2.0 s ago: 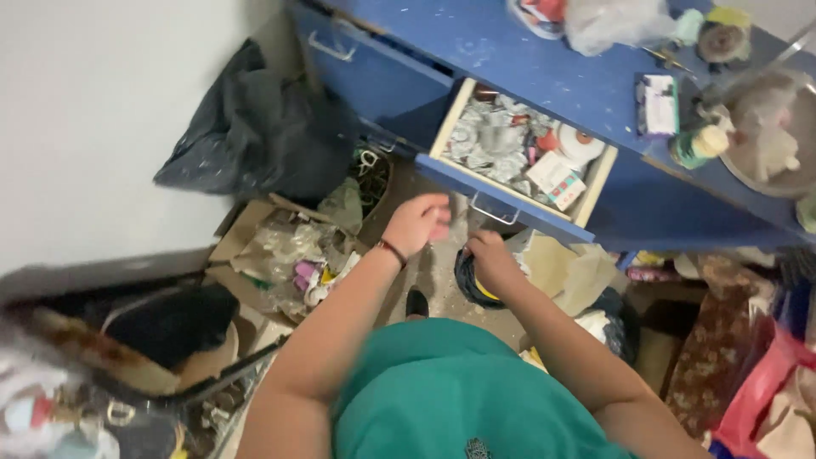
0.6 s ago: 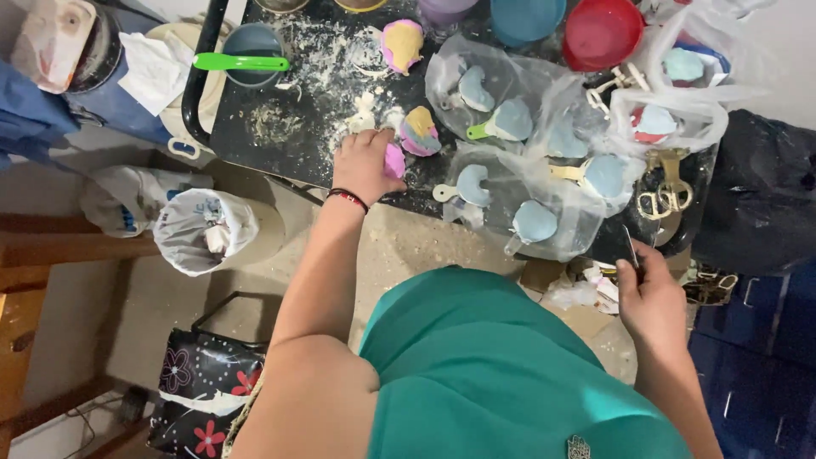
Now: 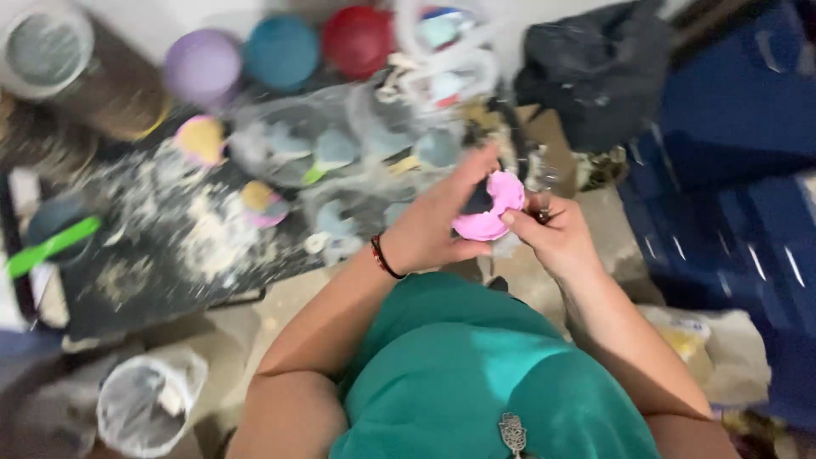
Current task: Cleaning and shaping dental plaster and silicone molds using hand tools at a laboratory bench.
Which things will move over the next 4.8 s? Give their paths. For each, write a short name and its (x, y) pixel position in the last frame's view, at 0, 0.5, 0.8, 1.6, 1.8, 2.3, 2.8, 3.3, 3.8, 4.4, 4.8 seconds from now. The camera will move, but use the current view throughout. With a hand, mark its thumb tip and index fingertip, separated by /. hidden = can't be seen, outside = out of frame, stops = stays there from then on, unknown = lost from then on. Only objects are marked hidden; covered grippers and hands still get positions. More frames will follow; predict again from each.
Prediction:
metal lower dental tray with pink impression material: (495, 209) (622, 186) (672, 187) (659, 171) (624, 181) (662, 164) (673, 167) (651, 175) (625, 135) (652, 152) (630, 173)
metal plaster knife: (541, 213) (676, 201) (736, 198) (694, 181) (670, 181) (666, 191) (685, 183) (681, 174) (652, 168) (738, 140) (725, 166)
left hand: (497, 247)/(484, 163) (638, 177)/(634, 165) (684, 182)/(680, 168) (676, 172)/(669, 159) (625, 181)/(624, 167) (673, 174)/(674, 161) (675, 160)/(689, 147) (668, 138)/(674, 162) (632, 93)/(649, 125) (684, 113)/(666, 164) (667, 145)/(643, 176)
right hand: (501, 217)/(506, 213) (693, 213)/(684, 213) (749, 209)/(748, 207) (695, 178)/(687, 190) (680, 176)/(665, 192) (671, 178)/(662, 195) (669, 176)/(681, 191) (654, 176)/(685, 192) (641, 180)/(661, 175) (699, 136)/(704, 131) (674, 169)/(691, 175)

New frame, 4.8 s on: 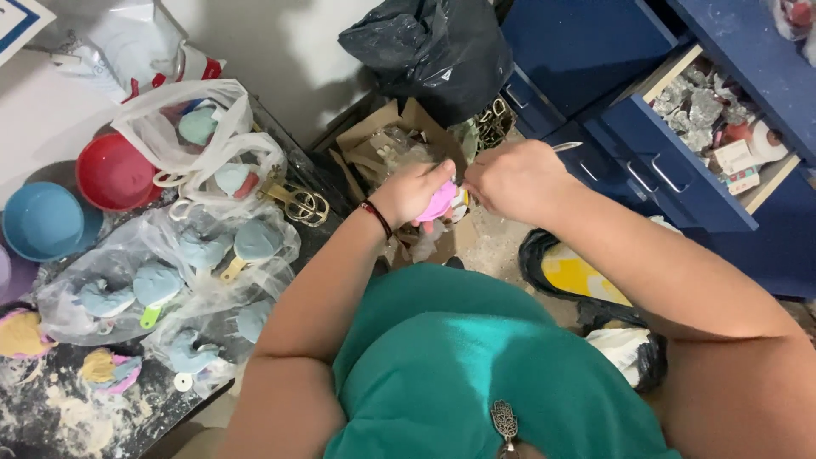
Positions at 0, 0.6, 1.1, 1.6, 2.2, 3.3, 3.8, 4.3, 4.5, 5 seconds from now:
metal lower dental tray with pink impression material: (437, 199) (436, 189) (411, 159) (427, 158) (436, 159) (411, 144) (410, 141) (423, 142) (408, 125) (405, 128)
metal plaster knife: (513, 163) (489, 191) (480, 182) (462, 140) (478, 178) (491, 178) (444, 165) (447, 178) (449, 184) (441, 166)
left hand: (452, 164)/(454, 191) (438, 149)/(446, 185) (391, 130)/(428, 146) (408, 123)/(431, 143) (423, 122)/(449, 139) (374, 134)/(413, 117) (372, 121)/(417, 119) (384, 122)/(430, 118) (372, 111)/(418, 103) (370, 109)/(417, 106)
right hand: (471, 182)/(488, 182) (446, 198)/(472, 201) (449, 188)/(474, 183) (468, 149)/(469, 143) (454, 182)/(460, 186) (457, 182)/(484, 185) (443, 172)/(452, 171) (431, 189)/(451, 192) (433, 187)/(457, 190) (443, 175)/(447, 178)

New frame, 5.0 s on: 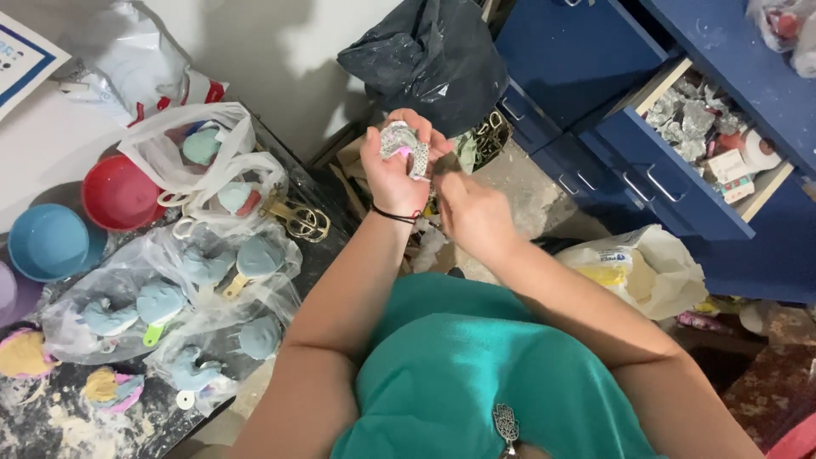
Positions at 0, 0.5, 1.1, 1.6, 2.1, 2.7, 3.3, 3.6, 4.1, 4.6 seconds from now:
metal lower dental tray with pink impression material: (404, 147) (416, 141) (458, 134) (437, 152) (454, 167) (463, 164) (450, 156) (455, 170) (449, 181) (440, 170)
metal plaster knife: (440, 182) (445, 160) (479, 148) (476, 146) (483, 154) (484, 155) (486, 157) (487, 157) (494, 197) hidden
left hand: (370, 129)/(416, 125) (390, 121)/(431, 117) (451, 131)/(455, 104) (431, 144)/(427, 133) (448, 158)/(452, 159) (452, 156)/(460, 160) (451, 170)/(445, 156) (455, 181)/(445, 167) (448, 182)/(448, 170) (440, 172)/(435, 168)
right hand: (442, 192)/(446, 194) (451, 171)/(448, 171) (446, 150)/(461, 148) (464, 151)/(461, 138) (456, 173)/(483, 142) (462, 168)/(477, 159) (479, 162)/(485, 163) (462, 172)/(471, 172) (473, 195)/(478, 194) (482, 181)/(480, 179)

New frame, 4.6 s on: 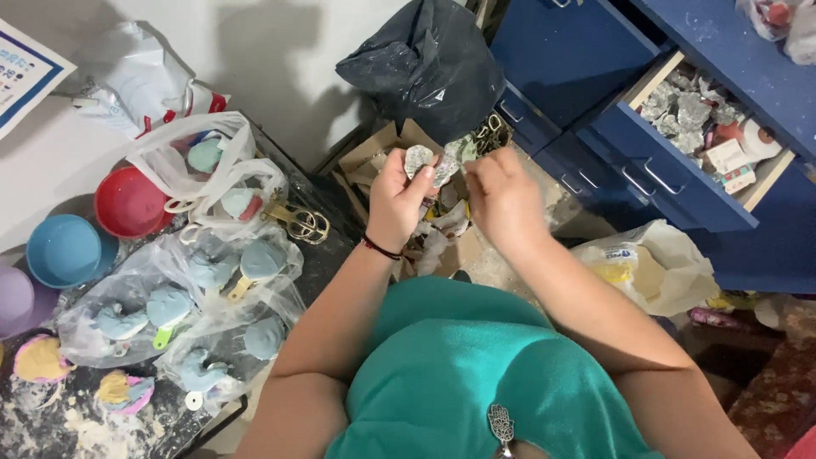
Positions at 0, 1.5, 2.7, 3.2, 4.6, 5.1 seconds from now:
metal lower dental tray with pink impression material: (430, 167) (645, 118) hidden hidden hidden hidden
metal plaster knife: hidden hidden (391, 220) (248, 319) hidden (230, 324)
upper dental tray with pink impression mold: (129, 395) (129, 395) (129, 395) (128, 390) (235, 340) (246, 330)
blue and yellow plaster dental cast: (117, 388) (117, 388) (117, 388) (117, 395) (225, 358) (236, 351)
left hand: (429, 169)/(425, 166) (470, 211)/(454, 176) (163, 395)/(138, 370) (144, 404)/(112, 382) (271, 359)/(232, 308) (276, 344)/(250, 303)
right hand: (471, 177)/(469, 174) (652, 135)/(644, 143) (399, 226)/(408, 228) (256, 322)/(250, 307) (237, 335)/(228, 326) (239, 344)/(234, 332)

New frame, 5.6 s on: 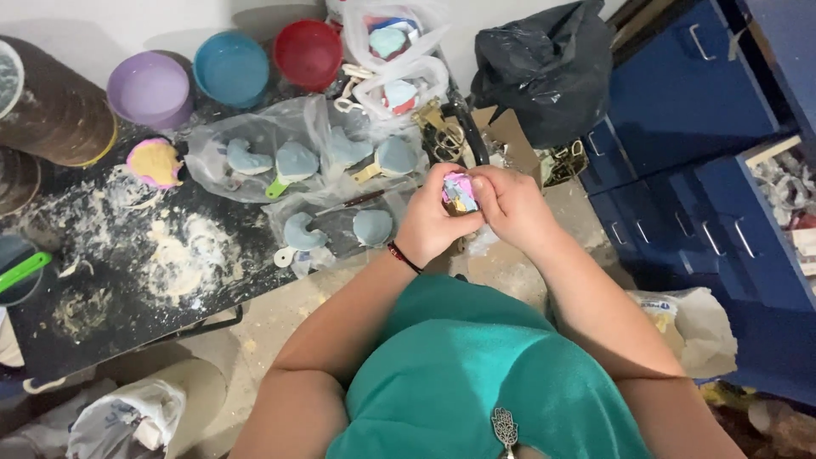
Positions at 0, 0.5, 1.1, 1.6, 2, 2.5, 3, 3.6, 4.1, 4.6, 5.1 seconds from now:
upper dental tray with pink impression mold: (458, 190) (540, 166) (580, 160) (507, 150) (484, 144) (448, 211) (446, 202) (442, 189) stops
blue and yellow plaster dental cast: (463, 198) (535, 176) (562, 163) (497, 160) (434, 176) (414, 180) (482, 174) (635, 180) (634, 165) (620, 201) (578, 204)
left hand: (485, 218)/(464, 173) (558, 198)/(538, 155) (595, 183)/(574, 145) (522, 164)/(505, 130) (434, 184)/(435, 139) (377, 144)/(429, 142) (445, 137)/(499, 140) (631, 172)/(604, 190) (622, 155)/(619, 156) (623, 182)/(616, 178) (569, 195)/(564, 183)
right hand: (478, 176)/(465, 175) (550, 168)/(550, 160) (613, 163)/(606, 149) (531, 149)/(521, 133) (514, 120)/(497, 119) (436, 182)/(441, 178) (516, 179)/(484, 172) (655, 184)/(625, 193) (653, 180)/(632, 175) (634, 157)/(636, 186) (585, 173)/(586, 157)

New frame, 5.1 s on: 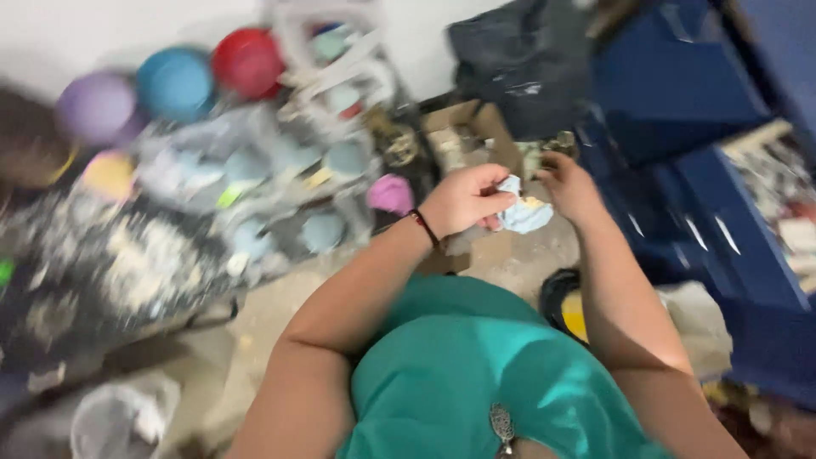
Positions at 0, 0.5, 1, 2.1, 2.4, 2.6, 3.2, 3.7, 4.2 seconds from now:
metal plaster knife: (302, 208) (302, 208) (302, 208) (438, 247) (517, 254) (582, 224) (599, 194) (556, 188) (546, 181)
upper dental tray with pink impression mold: (390, 194) (384, 197) (312, 258) (354, 222) (472, 207) (541, 198) (564, 179) (535, 164) (531, 161)
blue and yellow plaster dental cast: (523, 208) (150, 269) (140, 277) stops
left hand: (511, 199)/(510, 186) (153, 277)/(141, 278) (179, 281)/(152, 262) (354, 216)/(357, 214) (481, 201)/(472, 200) (551, 196)/(535, 185) (577, 184)/(565, 166) (538, 162)/(548, 152) (536, 167)/(539, 149)
right hand: (543, 173)/(545, 155) (401, 218)/(393, 177) (336, 261)/(291, 234) (432, 252)/(435, 246) (514, 257)/(515, 245) (584, 233)/(582, 226) (591, 200)/(588, 210) (556, 188)/(550, 206) (551, 167)/(544, 203)

